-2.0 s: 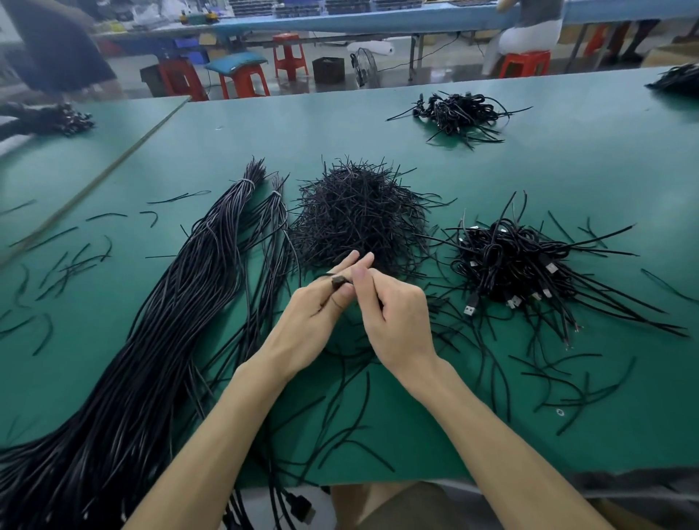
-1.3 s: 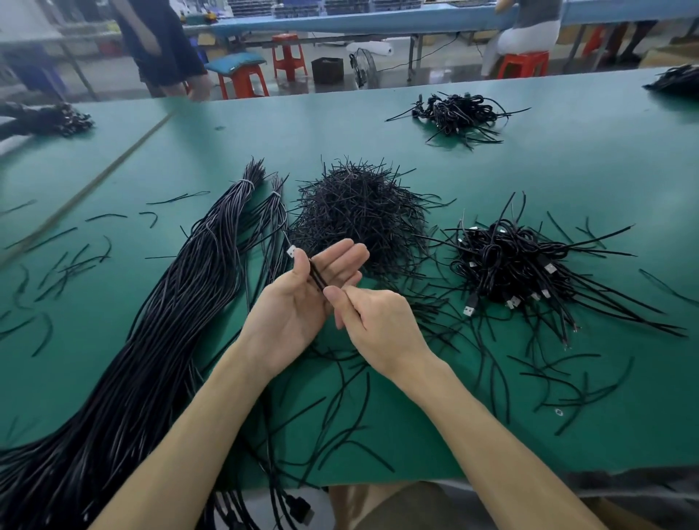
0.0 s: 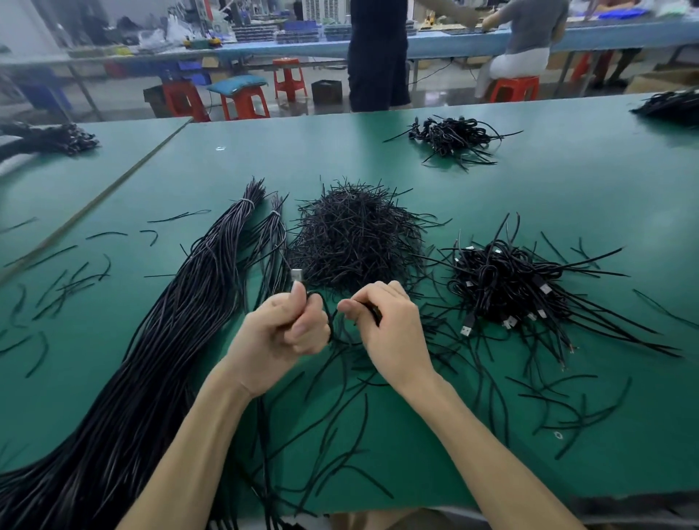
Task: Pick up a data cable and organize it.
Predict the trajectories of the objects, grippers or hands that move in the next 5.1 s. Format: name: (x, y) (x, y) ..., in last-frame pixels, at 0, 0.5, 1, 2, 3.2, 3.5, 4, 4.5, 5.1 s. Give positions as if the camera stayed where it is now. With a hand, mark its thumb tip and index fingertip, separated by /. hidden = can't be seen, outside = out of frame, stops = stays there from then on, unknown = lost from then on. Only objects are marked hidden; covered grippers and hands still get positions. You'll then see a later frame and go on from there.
black USB data cable: (319, 303) (334, 294) (323, 289) (280, 293) (316, 290) (301, 285) (311, 293) (280, 291) (298, 295)
left hand: (311, 283)/(300, 329) (350, 314)/(348, 313) (337, 295)/(340, 263) (244, 257)/(237, 305) (331, 306)/(336, 283) (316, 289)/(324, 273) (319, 284)/(345, 273) (251, 254)/(296, 249) (269, 257)/(262, 303)
right hand: (342, 298)/(352, 315) (362, 279)/(353, 314) (358, 283)/(351, 317) (328, 319)/(347, 328) (354, 284)/(364, 318) (344, 291)/(352, 320) (330, 305)/(330, 313) (321, 311)/(331, 329) (316, 317)/(343, 316)

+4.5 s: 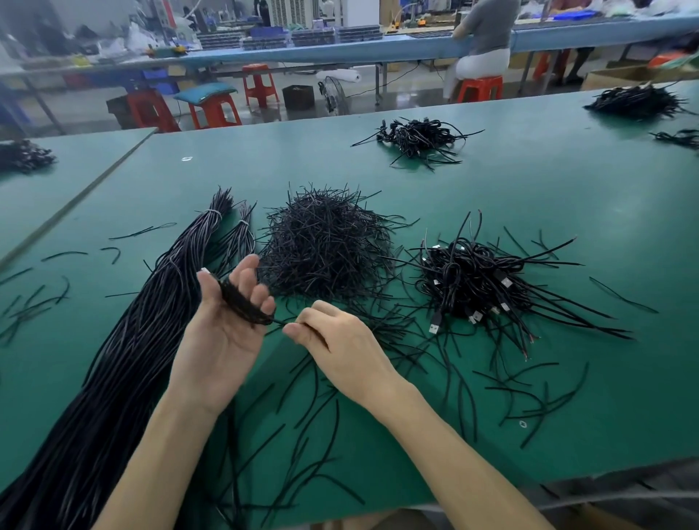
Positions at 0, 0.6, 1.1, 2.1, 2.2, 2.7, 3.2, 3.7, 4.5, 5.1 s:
black USB data cable: (245, 305) (264, 308) (265, 306) (294, 302) (294, 301) (300, 308) (297, 308) (293, 313) (292, 315) (306, 316)
left hand: (213, 269)/(259, 261) (231, 271)/(225, 319) (224, 272)/(231, 313) (294, 301)/(314, 315) (296, 302)/(315, 315) (298, 312)/(304, 311) (293, 314)/(294, 308) (293, 308)/(287, 296) (294, 304)/(295, 318) (300, 308)/(305, 318)
right hand: (289, 322)/(301, 339) (284, 329)/(313, 325) (291, 326)/(312, 322) (301, 328)/(305, 292) (299, 326)/(306, 290) (297, 328)/(308, 291) (300, 326)/(308, 288) (306, 326)/(310, 325) (305, 325)/(314, 337) (337, 319)/(319, 311)

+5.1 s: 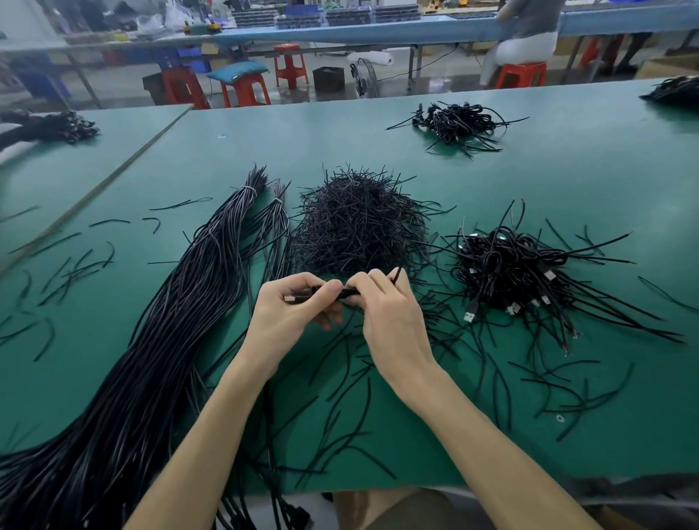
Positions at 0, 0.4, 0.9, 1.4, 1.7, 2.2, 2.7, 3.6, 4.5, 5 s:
black USB data cable: (341, 293) (347, 293) (342, 283) (297, 278) (306, 276) (308, 278) (315, 280) (327, 276) (341, 284) (332, 289)
left hand: (336, 284)/(340, 294) (341, 296)/(349, 288) (330, 286)/(322, 308) (282, 267)/(299, 292) (299, 271)/(309, 299) (297, 272)/(308, 297) (303, 273)/(310, 303) (315, 270)/(318, 304) (328, 282)/(316, 313) (315, 279)/(310, 320)
right hand: (370, 298)/(353, 289) (380, 301)/(360, 289) (359, 292)/(347, 267) (363, 301)/(351, 259) (354, 300)/(347, 245) (359, 279)/(353, 272) (341, 291)/(329, 285) (335, 300)/(333, 293) (325, 301)/(335, 286) (327, 303)/(333, 312)

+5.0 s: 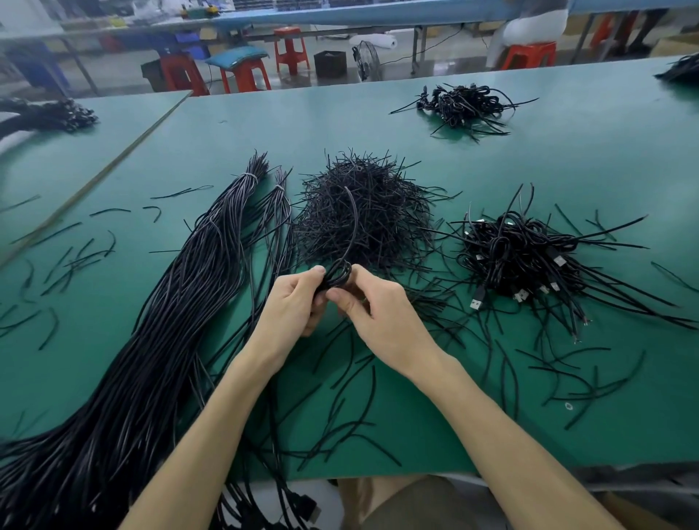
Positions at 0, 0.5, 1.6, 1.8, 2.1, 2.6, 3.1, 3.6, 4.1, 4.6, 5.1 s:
black USB data cable: (335, 275) (332, 274) (336, 268) (338, 264) (335, 265) (350, 259) (345, 261) (331, 272) (338, 274) (344, 260) (345, 266)
black twist tie: hidden hidden hidden hidden hidden hidden hidden hidden (364, 285) (353, 267) (349, 275)
left hand: (318, 266)/(313, 307) (320, 269)/(305, 302) (316, 261)/(344, 257) (322, 253)/(350, 255) (337, 276)/(346, 257) (338, 280)/(345, 257) (335, 273)/(339, 255) (333, 281)/(336, 269) (325, 272)/(322, 244) (248, 239)/(244, 255) (313, 269)/(337, 263)
right hand: (330, 290)/(337, 299) (329, 282)/(329, 301) (349, 280)/(351, 295) (348, 277)/(352, 292) (351, 277)/(357, 296) (357, 268)/(359, 287) (352, 272)/(358, 290) (343, 277)/(344, 298) (354, 269)/(357, 296) (364, 261)/(363, 286) (358, 267)/(359, 289)

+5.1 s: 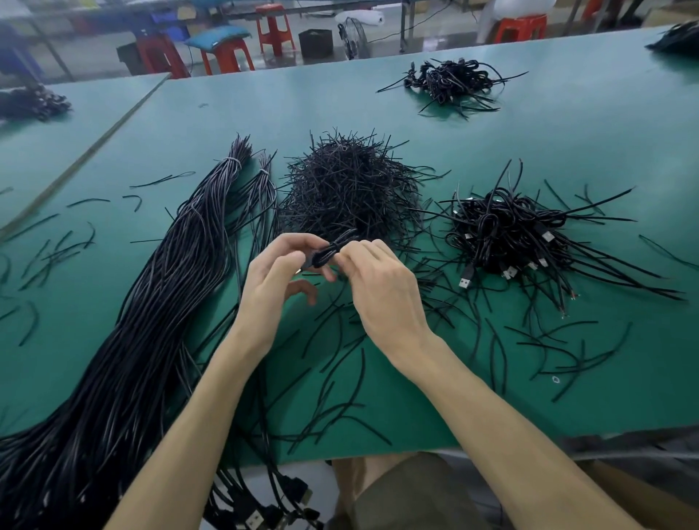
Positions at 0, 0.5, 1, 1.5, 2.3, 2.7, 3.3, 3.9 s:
black USB data cable: (331, 250) (337, 245) (320, 277) (320, 269) (320, 263) (327, 256) (325, 272) (325, 257)
black twist tie: (336, 259) (332, 267) (329, 275) (332, 273) (326, 265) (329, 266) stops
left hand: (298, 255)/(323, 248) (327, 260)/(330, 244) (319, 275)/(324, 265) (314, 245)/(315, 247) (323, 262)/(332, 245) (321, 272)/(337, 264) (335, 262)/(320, 274) (331, 271)/(326, 261)
right hand: (345, 251)/(347, 273) (342, 253)/(344, 275) (337, 264)/(342, 284) (333, 260)/(337, 283) (335, 258)/(343, 282) (350, 255)/(348, 277) (342, 254)/(345, 278) (341, 251)/(345, 282)

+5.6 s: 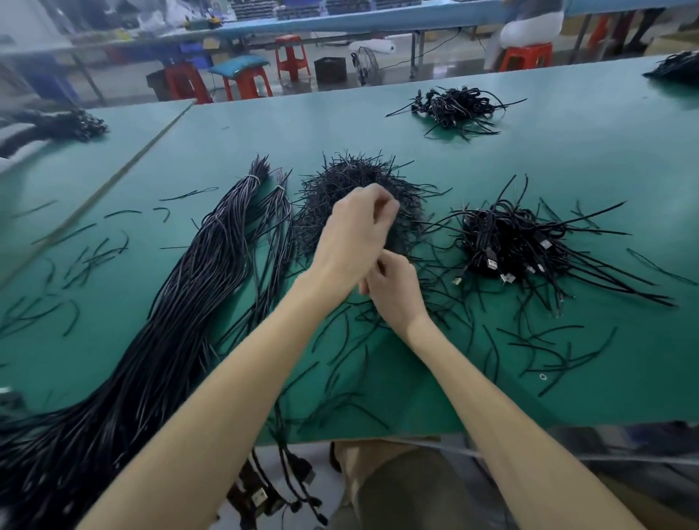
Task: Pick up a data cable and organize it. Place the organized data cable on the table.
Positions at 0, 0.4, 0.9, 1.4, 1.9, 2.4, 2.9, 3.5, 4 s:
black USB data cable: hidden hidden (280, 304) (317, 330) (320, 273) (341, 231) (362, 256) (356, 267) (378, 260)
left hand: (392, 203)/(393, 204) (268, 272)/(251, 283) (282, 262)/(270, 280) (348, 257)/(346, 273) (352, 215)/(377, 221) (337, 189)/(345, 171) (358, 251)/(372, 282) (287, 216)/(304, 225) (362, 305)/(358, 337)
right hand: (363, 250)/(358, 281) (362, 249)/(355, 280) (362, 250)/(355, 280) (354, 267)/(335, 245) (400, 246)/(384, 248) (361, 242)/(349, 267) (392, 244)/(375, 252) (371, 255)/(360, 265) (393, 232)/(376, 260)

